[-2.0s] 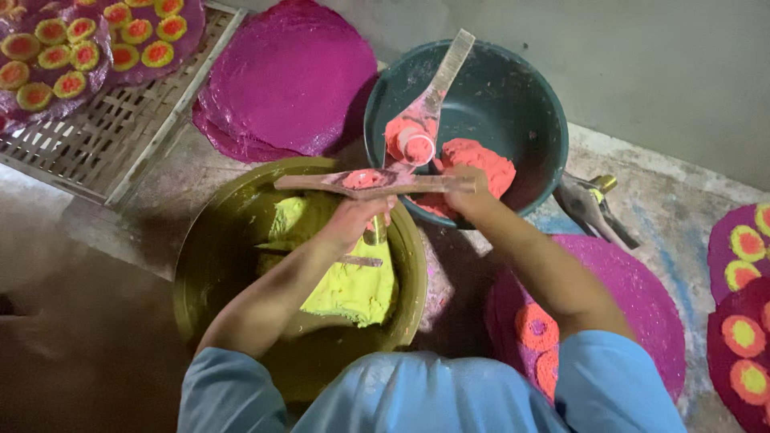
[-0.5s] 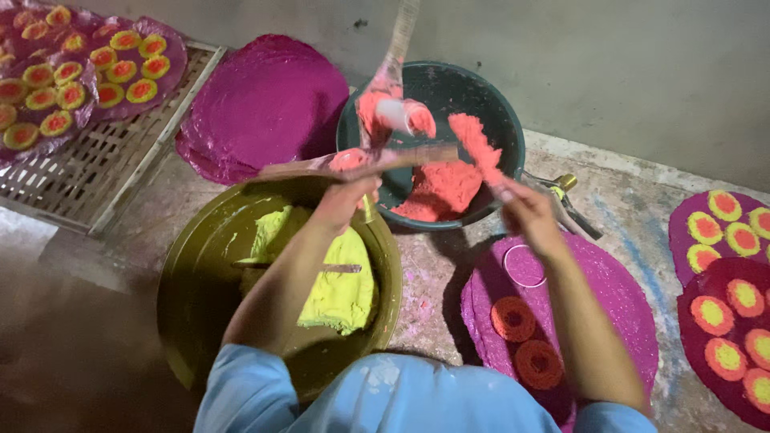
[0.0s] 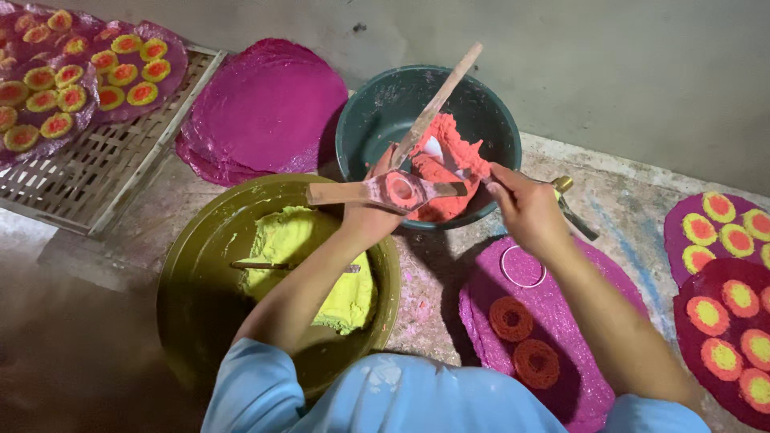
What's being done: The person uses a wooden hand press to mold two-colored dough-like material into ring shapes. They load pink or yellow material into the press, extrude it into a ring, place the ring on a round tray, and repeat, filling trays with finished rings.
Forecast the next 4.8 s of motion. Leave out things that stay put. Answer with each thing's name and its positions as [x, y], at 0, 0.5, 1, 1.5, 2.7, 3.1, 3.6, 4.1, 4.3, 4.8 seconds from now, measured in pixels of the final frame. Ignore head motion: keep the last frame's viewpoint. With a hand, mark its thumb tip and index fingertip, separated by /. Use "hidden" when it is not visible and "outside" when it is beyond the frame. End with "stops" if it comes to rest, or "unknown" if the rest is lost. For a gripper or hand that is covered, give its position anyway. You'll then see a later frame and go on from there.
wooden hand press with brass barrel: [401, 190] [397, 176] [405, 191] [362, 169] [370, 154] [355, 156] [368, 173] [375, 207] [384, 208] [370, 186]
knife coated in pink dough: [472, 166] [447, 170] [435, 166] [422, 162] [390, 187] [443, 139] [419, 186] [401, 214] [405, 210] [382, 178]
left hand: [419, 197]/[396, 145] [414, 193]/[387, 146] [406, 198]/[402, 157] [389, 182]/[376, 159] [373, 160]/[360, 130] [378, 170]/[380, 167] [387, 178]/[374, 142] [392, 222]/[386, 187] [400, 218]/[393, 177] [383, 189]/[376, 165]
right hand: [489, 186]/[490, 166] [488, 190]/[467, 161] [451, 197]/[449, 192] [464, 195]/[452, 171] [422, 214]/[416, 193] [478, 178]/[473, 150] [449, 203]/[438, 194] [459, 230]/[445, 214] [455, 225]/[438, 209] [429, 227]/[415, 196]

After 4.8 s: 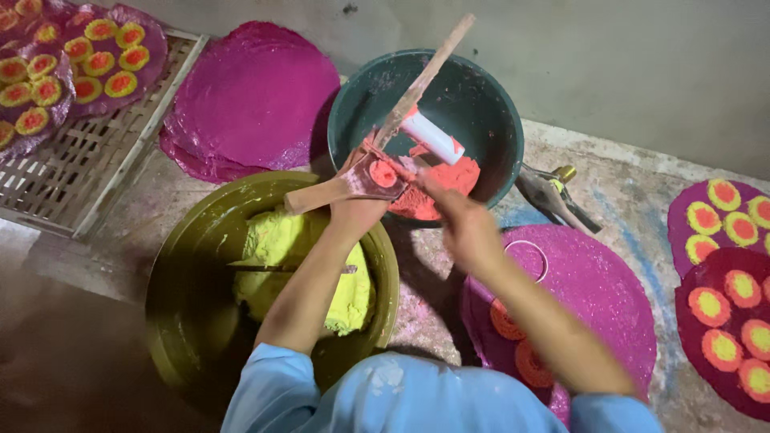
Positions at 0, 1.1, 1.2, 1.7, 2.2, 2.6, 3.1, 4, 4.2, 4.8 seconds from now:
wooden hand press with brass barrel: [380, 173] [427, 244] [425, 263] [485, 341] [640, 325] [657, 352] [653, 372] [537, 337] [516, 329] [523, 319]
knife coated in pink dough: [397, 166] [443, 214] stops
round purple tray sheet: [559, 322] [559, 322] [559, 322] [559, 322] [536, 312] [541, 323] [560, 338] stops
thin white guide ring: [525, 262] [525, 262] [525, 262] [525, 262] [525, 262] [490, 283] [488, 317] [492, 338] stops
pink dough ring: [533, 363] [533, 363] [533, 363] [533, 363] [533, 363] [552, 382] [578, 402] stops
pink dough ring: [505, 319] [505, 319] [505, 319] [505, 319] [505, 319] [509, 350] [533, 384] stops
left hand: [393, 176]/[386, 150] [437, 271]/[446, 245] [445, 288]/[445, 257] [464, 328]/[483, 319] [483, 250]/[487, 229] [455, 305]/[448, 283] [465, 354]/[480, 329] [444, 243]/[461, 252] [429, 239]/[443, 249] [444, 227]/[456, 237]
right hand: [444, 216]/[429, 184] [537, 197]/[558, 138] [543, 232]/[584, 171] [504, 386]/[532, 362] [614, 412]/[605, 346] [624, 427]/[617, 375] outside/[609, 398] [581, 368]/[570, 393] [550, 360]/[549, 395] [547, 348]/[541, 347]

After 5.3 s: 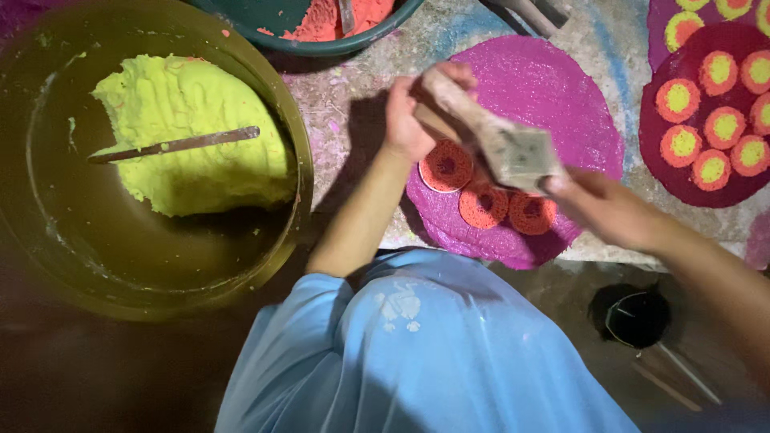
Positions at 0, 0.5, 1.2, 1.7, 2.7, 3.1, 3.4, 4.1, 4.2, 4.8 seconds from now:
wooden hand press with brass barrel: [515, 154] [623, 167] [623, 188] [580, 174] [483, 113] [449, 106] [481, 105] [540, 128] [550, 132] [594, 155]
round purple tray sheet: [515, 149] [515, 149] [520, 143] [503, 122] stops
thin white guide ring: [445, 166] [439, 162] [444, 128] [436, 140] [441, 139] [441, 139] [441, 139] [433, 136] [433, 136] [425, 131]
pink dough ring: [532, 212] [532, 212] [574, 172] [565, 136] stops
pink dough ring: [484, 203] [484, 203] [530, 197] [525, 173] stops
pink dough ring: [445, 166] [445, 166] [474, 193] [473, 184] stops
left hand: [411, 78]/[446, 76] [435, 192]/[451, 114] [409, 155]/[412, 113] [425, 173]/[435, 139] [362, 29]/[392, 54] [330, 15]/[361, 46] [368, 20]/[392, 47] [425, 172]/[404, 156] [428, 172]/[404, 154] [415, 161]/[401, 152]
right hand: [557, 179]/[553, 190] [667, 223]/[605, 213] [646, 246]/[594, 224] [602, 220]/[552, 212] [511, 131]/[516, 146] [480, 126]/[480, 129] [507, 121]/[513, 126] [564, 175]/[530, 152] [569, 183]/[534, 160] [600, 204]/[566, 187]

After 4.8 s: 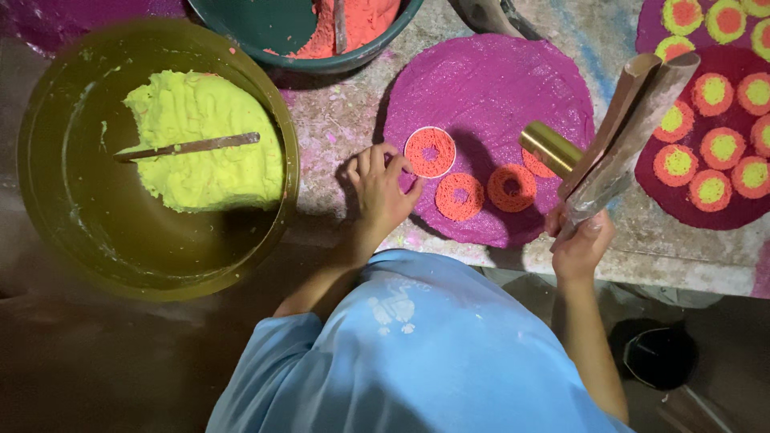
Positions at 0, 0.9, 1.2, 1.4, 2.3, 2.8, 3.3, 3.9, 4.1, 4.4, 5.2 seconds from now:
wooden hand press with brass barrel: [596, 178] [596, 182] [597, 185] [595, 179] [607, 182] [447, 265] [347, 247] [274, 41] [267, 32] [261, 36] outside
knife coated in pink dough: [339, 26] [339, 26] [339, 26] [339, 26] [339, 26] [339, 26] [339, 26] outside outside outside outside
lump of pink dough: [350, 24] [350, 24] [350, 24] [350, 24] [350, 24] [350, 24] [350, 24] [350, 24] [374, 18] [346, 3] [346, 3]
thin white guide ring: [430, 152] [426, 152] [427, 154] [427, 154] [436, 126] [456, 84] stops
left hand: [421, 180]/[408, 170] [403, 145]/[414, 138] [391, 180]/[412, 169] [390, 178]/[410, 164] [438, 157]/[424, 80] [435, 270]/[459, 235] [318, 240]/[317, 231] [302, 69]/[310, 70] [295, 59]/[300, 57] [285, 66]/[290, 64] [307, 10]/[320, 4]
right hand: [601, 226]/[569, 209] [599, 228]/[568, 207] [602, 227]/[570, 210] [598, 222]/[566, 202] [602, 225]/[570, 212] [482, 287]/[511, 229] [439, 270]/[451, 248] [397, 3]/outside [391, 28]/[397, 22] outside [412, 5]/outside

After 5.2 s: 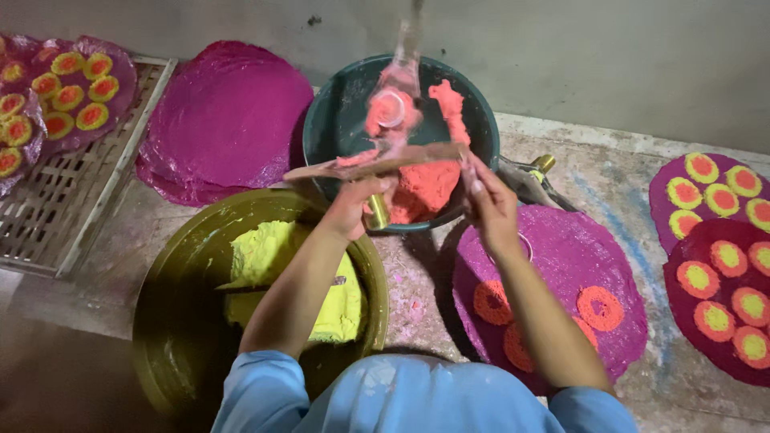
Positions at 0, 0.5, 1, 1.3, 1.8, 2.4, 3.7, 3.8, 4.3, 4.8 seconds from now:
wooden hand press with brass barrel: [365, 164] [351, 175] [324, 166] [329, 163] [339, 171] [350, 181] [392, 206] [393, 202] [366, 173] [358, 160]
knife coated in pink dough: [460, 138] [457, 167] [437, 188] [436, 185] [434, 182] [432, 176] [419, 211] [414, 208] [396, 192] [393, 191]
left hand: [386, 185]/[394, 181] [369, 201]/[369, 197] [344, 181]/[347, 171] [350, 162]/[321, 136] [359, 163]/[343, 148] [360, 175]/[349, 134] [405, 216]/[404, 173] [406, 219]/[404, 173] [384, 181]/[372, 144] [364, 161]/[325, 121]
right hand: [464, 185]/[458, 163] [483, 192]/[467, 169] [462, 194]/[446, 177] [420, 165]/[424, 169] [431, 216]/[412, 205] [467, 176]/[450, 175] [471, 222]/[461, 209] [444, 227]/[435, 210] [426, 225]/[413, 191] [424, 216]/[413, 189]

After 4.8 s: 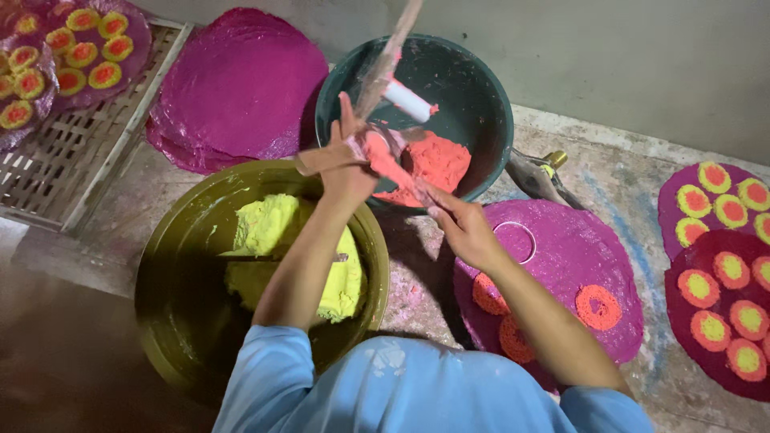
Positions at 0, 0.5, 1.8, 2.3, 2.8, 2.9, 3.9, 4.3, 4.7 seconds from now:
wooden hand press with brass barrel: [374, 147] [330, 143] [493, 334] [574, 318] [624, 349] [624, 348] [537, 362] [510, 311] [530, 311]
knife coated in pink dough: [407, 180] [455, 148] [418, 178] [418, 178] [418, 178] [418, 178] hidden hidden hidden
round purple tray sheet: [549, 293] [549, 293] [549, 293] [520, 284] [521, 289] [523, 291] [544, 302] stops
thin white guide ring: [514, 243] [514, 243] [514, 243] [514, 243] [481, 280] [483, 286] [487, 321] stops
pink dough ring: [598, 307] [598, 307] [598, 307] [585, 291] [575, 281] [578, 281] [586, 290] stops
pink dough ring: [565, 337] [565, 337] [565, 337] [565, 337] [578, 330] [578, 330] [591, 331] stops
pink dough ring: [517, 339] [517, 339] [517, 339] [517, 339] [548, 364] [555, 366] [561, 376] stops
pink dough ring: [491, 293] [491, 293] [491, 293] [491, 293] [500, 341] [505, 347] [512, 358] stops
left hand: [381, 148]/[345, 104] [347, 168]/[348, 156] [485, 357]/[497, 331] [476, 243]/[476, 219] [450, 318]/[446, 298] [453, 329]/[440, 300] [450, 256]/[502, 242] [422, 236]/[442, 232] [443, 240]/[464, 237]
right hand: [436, 208]/[427, 180] [486, 173]/[475, 145] [517, 379]/[544, 333] [553, 403]/[548, 368] [594, 425]/[591, 381] [595, 424]/[589, 380] [585, 373]/[542, 394] [552, 334]/[552, 367] [560, 336]/[568, 373]

